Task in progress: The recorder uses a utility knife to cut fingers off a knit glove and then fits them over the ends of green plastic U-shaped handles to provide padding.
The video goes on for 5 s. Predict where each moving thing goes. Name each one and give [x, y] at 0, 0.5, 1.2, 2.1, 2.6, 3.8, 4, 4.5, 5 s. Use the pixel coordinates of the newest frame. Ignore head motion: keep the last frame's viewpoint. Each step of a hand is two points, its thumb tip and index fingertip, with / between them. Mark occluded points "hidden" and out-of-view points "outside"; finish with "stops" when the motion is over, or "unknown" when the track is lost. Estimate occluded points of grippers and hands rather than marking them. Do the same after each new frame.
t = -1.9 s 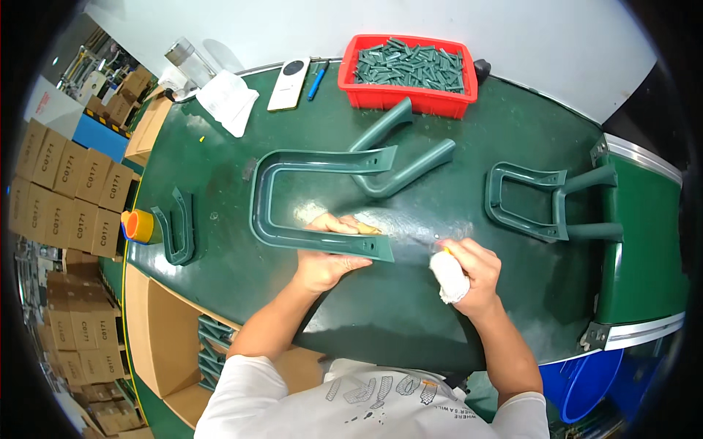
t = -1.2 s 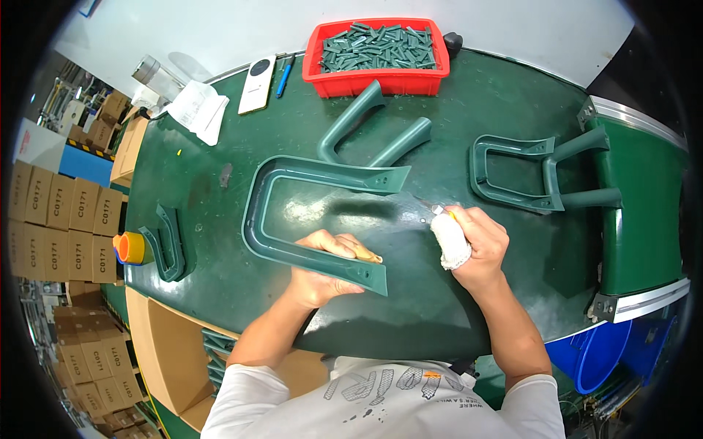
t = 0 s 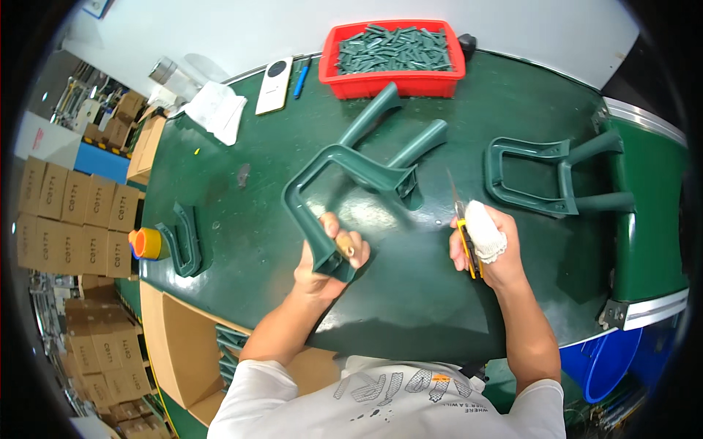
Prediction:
green U-shaped plastic handle: [349, 198] [345, 196] [165, 376] hidden hidden [254, 345] stops
green U-shaped plastic handle: [391, 132] [391, 132] [391, 132] [391, 132] [391, 132] [421, 186] [430, 177] [452, 173] [353, 173]
yellow utility knife: [465, 233] [473, 230] [502, 200] [486, 202] [473, 224] [478, 229] [478, 225] [465, 238] [518, 79]
left hand: [322, 275]/[328, 231] [337, 265]/[336, 222] [199, 344]/[193, 343] [261, 335]/[258, 332] [354, 201]/[347, 181] [410, 214]/[403, 211] [424, 229]/[408, 213] [415, 232]/[399, 223] [331, 179]/[326, 175]
right hand: [469, 216]/[455, 224] [476, 211]/[461, 219] [510, 169]/[488, 174] [499, 171]/[476, 188] [469, 202]/[457, 207] [459, 210]/[460, 194] [460, 204]/[460, 194] [443, 226]/[443, 227] [490, 77]/[493, 41]

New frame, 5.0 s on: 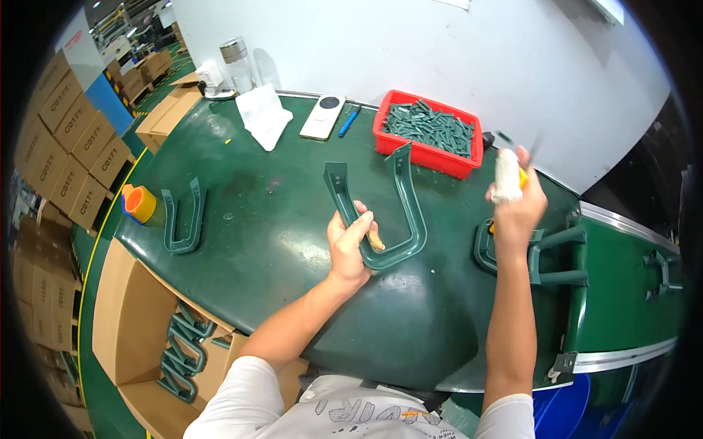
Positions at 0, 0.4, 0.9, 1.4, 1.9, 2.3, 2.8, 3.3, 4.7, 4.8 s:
green U-shaped plastic handle: [377, 214] [407, 233] [376, 214] [391, 191] [398, 198] [361, 183] [369, 187] [385, 198] [380, 199] [379, 201]
yellow utility knife: [521, 179] [447, 265] [449, 269] [437, 272] [435, 271] [437, 275] [434, 279] [438, 272] [447, 270] [450, 270]
left hand: [367, 212]/[362, 208] [388, 230]/[388, 208] [416, 260]/[411, 236] [401, 255]/[398, 229] [400, 257]/[399, 239] [390, 249]/[383, 217] [390, 252]/[387, 220] [395, 262]/[396, 231] [399, 244]/[393, 222] [399, 244]/[392, 223]
right hand: [503, 173]/[512, 149] [430, 247]/[426, 241] [437, 246]/[436, 238] [429, 282]/[436, 266] [430, 279]/[441, 266] [430, 286]/[436, 271] [426, 288]/[432, 275] [433, 279]/[439, 266] [434, 279]/[441, 261] [432, 278]/[444, 259]

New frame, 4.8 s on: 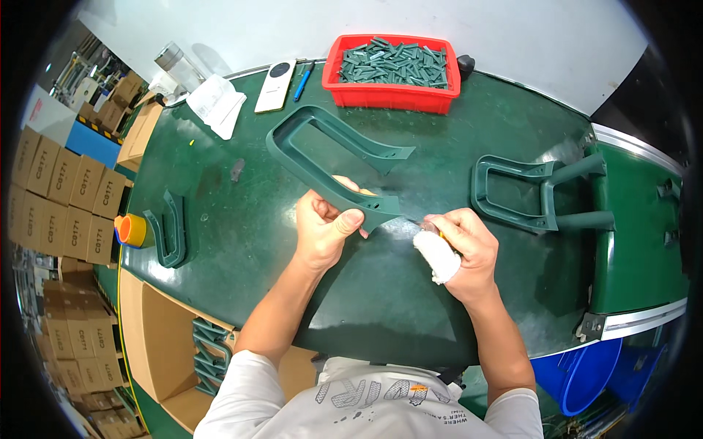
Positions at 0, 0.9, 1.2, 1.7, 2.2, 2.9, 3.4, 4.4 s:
green U-shaped plastic handle: [336, 165] [338, 178] [337, 171] [342, 173] [348, 184] [353, 181] [326, 156] [190, 341]
yellow utility knife: [438, 232] [444, 221] [493, 191] [453, 202] [460, 201] [470, 242] [468, 242] [486, 218]
left hand: [360, 213]/[356, 187] [365, 212]/[358, 190] [368, 220]/[359, 192] [365, 251]/[362, 206] [368, 269]/[364, 221] [355, 266]/[355, 218] [335, 206]/[335, 179] [209, 335]/[212, 344]
right hand: [417, 243]/[427, 219] [432, 227]/[442, 208] [474, 196]/[484, 182] [448, 216]/[454, 197] [453, 211]/[460, 194] [470, 211]/[455, 231] [462, 216]/[456, 223] [494, 174]/[476, 183]

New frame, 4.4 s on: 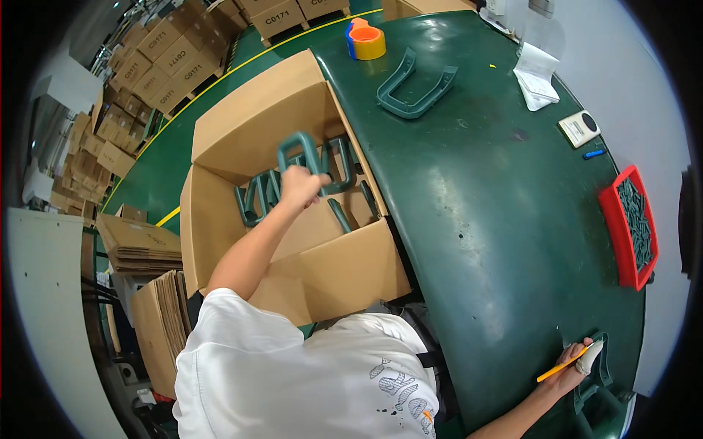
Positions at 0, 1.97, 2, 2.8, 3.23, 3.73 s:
green U-shaped plastic handle: [301, 162] hidden hidden [355, 209] stops
green U-shaped plastic handle: [593, 368] [573, 321] [571, 318] [585, 271] [588, 274] [602, 295]
yellow utility knife: [567, 361] [539, 353] [537, 355] [570, 335] [576, 329] [559, 332]
left hand: [325, 180]/[317, 187] [529, 221]/[515, 230] [548, 241]/[530, 251] [575, 258]/[563, 258] [575, 270]/[567, 259] [575, 289]/[576, 262]
right hand: [598, 347]/[588, 338] [542, 347]/[554, 339] [537, 348]/[549, 337] [571, 309]/[583, 305] [580, 304]/[584, 304] [562, 309]/[555, 317]

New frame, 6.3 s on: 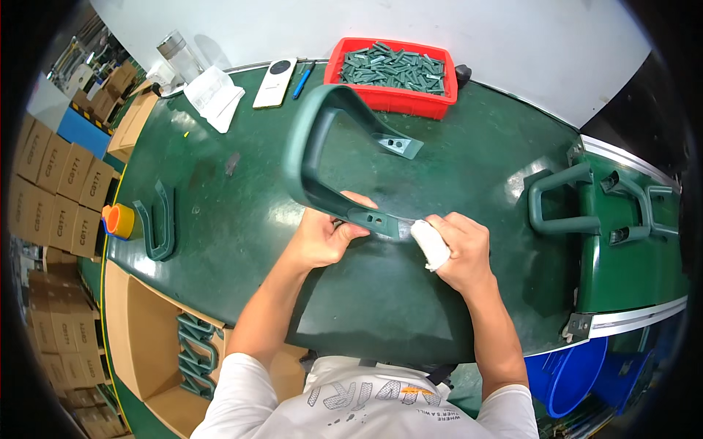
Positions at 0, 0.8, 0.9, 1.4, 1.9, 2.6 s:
green U-shaped plastic handle: [346, 162] [311, 171] [312, 171] [348, 191] [330, 179] [350, 191]
yellow utility knife: [424, 225] [419, 245] [420, 245] [428, 225] [422, 266] [462, 210]
left hand: [370, 229]/[368, 208] [364, 239]/[360, 211] [365, 240]/[361, 213] [382, 270]/[383, 236] [368, 257]/[370, 225] [379, 273]/[386, 239]
right hand: [424, 236]/[428, 221] [414, 254]/[417, 244] [413, 256]/[418, 243] [422, 237]/[422, 222] [416, 273]/[413, 282] [451, 219]/[457, 203]

